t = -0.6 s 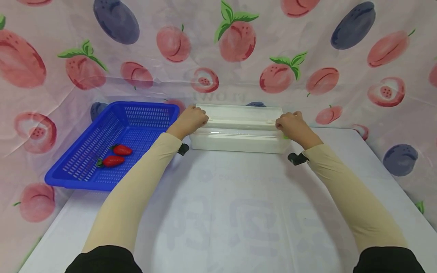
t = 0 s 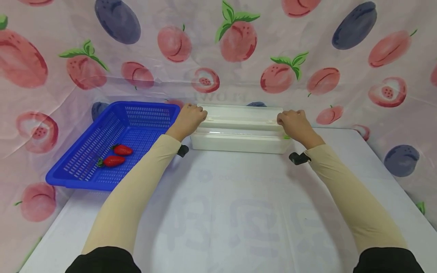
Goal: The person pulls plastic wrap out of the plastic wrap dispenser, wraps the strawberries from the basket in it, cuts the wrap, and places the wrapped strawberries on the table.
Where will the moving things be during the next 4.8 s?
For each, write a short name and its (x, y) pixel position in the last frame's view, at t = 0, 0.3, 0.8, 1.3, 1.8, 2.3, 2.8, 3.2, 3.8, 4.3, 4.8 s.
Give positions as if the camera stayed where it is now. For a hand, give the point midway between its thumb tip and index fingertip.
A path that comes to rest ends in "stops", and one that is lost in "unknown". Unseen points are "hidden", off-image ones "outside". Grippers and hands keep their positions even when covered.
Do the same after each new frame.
clear plastic wrap sheet: (241, 124) (241, 123) (241, 122) (243, 121) (242, 120) (242, 119) (243, 117) (244, 117) (245, 127) (242, 151) (240, 162)
left hand: (201, 118) (202, 114) (201, 111) (203, 109) (200, 107) (198, 105) (197, 103) (196, 101) (194, 129) (194, 165) (196, 183)
right hand: (280, 123) (281, 119) (285, 115) (287, 110) (287, 107) (289, 105) (293, 103) (297, 102) (300, 124) (294, 164) (285, 182)

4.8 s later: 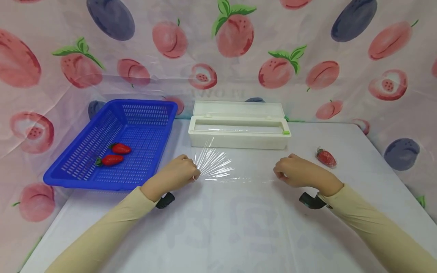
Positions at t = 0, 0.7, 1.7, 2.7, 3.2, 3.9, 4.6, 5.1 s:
clear plastic wrap sheet: (238, 159) (241, 128) (240, 137) (236, 164) (238, 165) (234, 165) stops
left hand: (194, 180) (190, 126) (188, 145) (196, 185) (212, 177) (204, 165) (140, 133) (131, 138)
right hand: (284, 178) (295, 129) (297, 140) (272, 186) (268, 181) (280, 132) (276, 132) (275, 133)

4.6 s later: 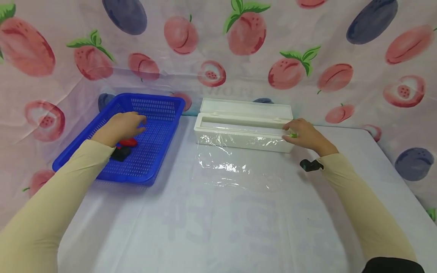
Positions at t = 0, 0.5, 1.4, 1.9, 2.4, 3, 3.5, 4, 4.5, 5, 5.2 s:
red strawberry: (128, 142) (128, 142) (128, 142) (132, 141) (134, 142) (136, 132) (138, 119) (154, 117) (183, 122) (218, 141) (231, 151)
left hand: (147, 128) (138, 132) (129, 141) (133, 143) (135, 144) (138, 134) (141, 122) (157, 119) (184, 125) (219, 144) (232, 154)

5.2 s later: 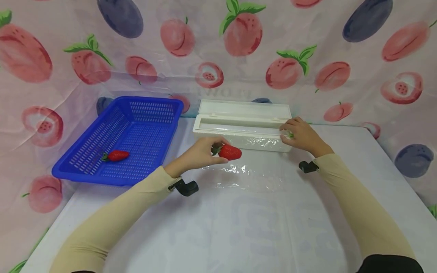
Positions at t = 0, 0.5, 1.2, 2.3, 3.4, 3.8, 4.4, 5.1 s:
clear plastic wrap sheet: (239, 165) (239, 165) (239, 165) (239, 165) (241, 161) (241, 161) (242, 158) (242, 152)
red strawberry: (229, 152) (243, 166) (249, 175) (240, 176) (240, 175) (240, 175) (240, 175) (240, 167)
left hand: (230, 155) (244, 168) (250, 177) (241, 178) (229, 181) (224, 188) (224, 179) (227, 164)
right hand: (282, 134) (282, 134) (282, 133) (285, 133) (261, 188) (261, 190) (264, 182) (263, 166)

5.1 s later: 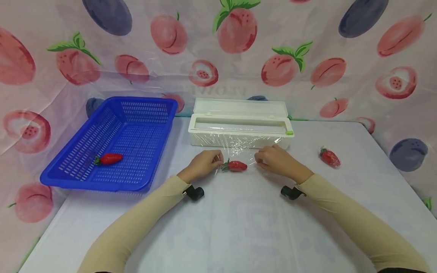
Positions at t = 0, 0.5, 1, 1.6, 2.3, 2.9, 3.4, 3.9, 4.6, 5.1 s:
left hand: (224, 164) (219, 151) (230, 161) (225, 167) (237, 164) (237, 161) (240, 158) (239, 161) (240, 159) (235, 157)
right hand: (260, 165) (259, 163) (244, 159) (239, 164) (240, 165) (242, 163) (242, 161) (249, 160) (243, 162) (243, 162)

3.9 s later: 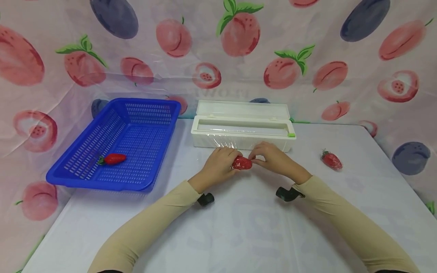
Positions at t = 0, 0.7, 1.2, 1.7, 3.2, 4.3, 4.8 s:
red strawberry: (242, 163) (242, 162) (241, 161) (241, 162) (241, 150) stops
left hand: (241, 162) (242, 160) (237, 158) (238, 158) (240, 148) (238, 146) (237, 146)
right hand: (251, 161) (245, 163) (245, 163) (245, 163) (245, 150) stops

